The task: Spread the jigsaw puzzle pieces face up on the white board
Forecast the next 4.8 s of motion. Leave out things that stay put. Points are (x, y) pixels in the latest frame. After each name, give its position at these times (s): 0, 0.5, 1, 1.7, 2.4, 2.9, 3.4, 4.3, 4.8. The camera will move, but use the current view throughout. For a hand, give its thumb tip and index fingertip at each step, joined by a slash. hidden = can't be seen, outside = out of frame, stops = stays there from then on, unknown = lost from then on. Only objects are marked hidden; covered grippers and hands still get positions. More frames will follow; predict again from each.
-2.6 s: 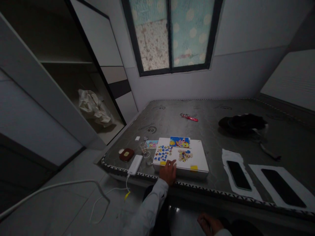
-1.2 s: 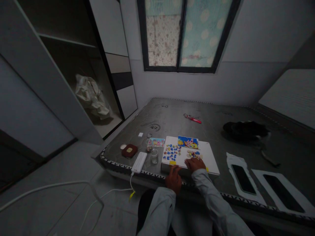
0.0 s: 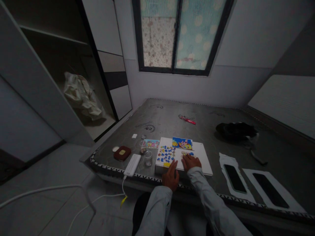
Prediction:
multicolored jigsaw piece: hidden hidden hidden hidden (183, 156) (176, 155) hidden hidden hidden

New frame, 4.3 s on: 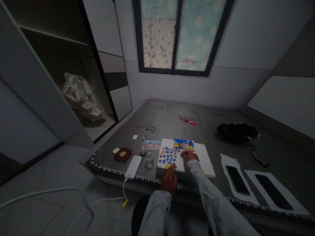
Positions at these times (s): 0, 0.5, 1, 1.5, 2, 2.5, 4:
blue jigsaw piece: hidden hidden hidden hidden (189, 158) (190, 159) (180, 160)
right hand: (183, 153)/(182, 153) (183, 158)/(182, 157) (188, 158)/(188, 156) (190, 158)/(190, 156) (190, 157)/(190, 157) (191, 157)/(190, 157) (182, 158)/(184, 160)

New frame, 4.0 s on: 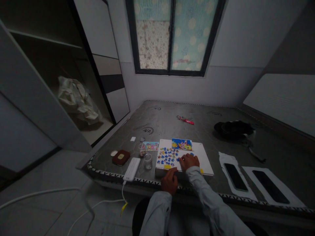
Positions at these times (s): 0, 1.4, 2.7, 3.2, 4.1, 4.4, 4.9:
pinkish jigsaw piece: hidden hidden hidden hidden (188, 151) (182, 150) (181, 151)
right hand: (180, 158)/(182, 160) (185, 159)/(183, 158) (180, 165)/(182, 166) (186, 159)/(186, 159) (188, 153)/(189, 153) (182, 153)/(182, 154) (186, 154)/(186, 156)

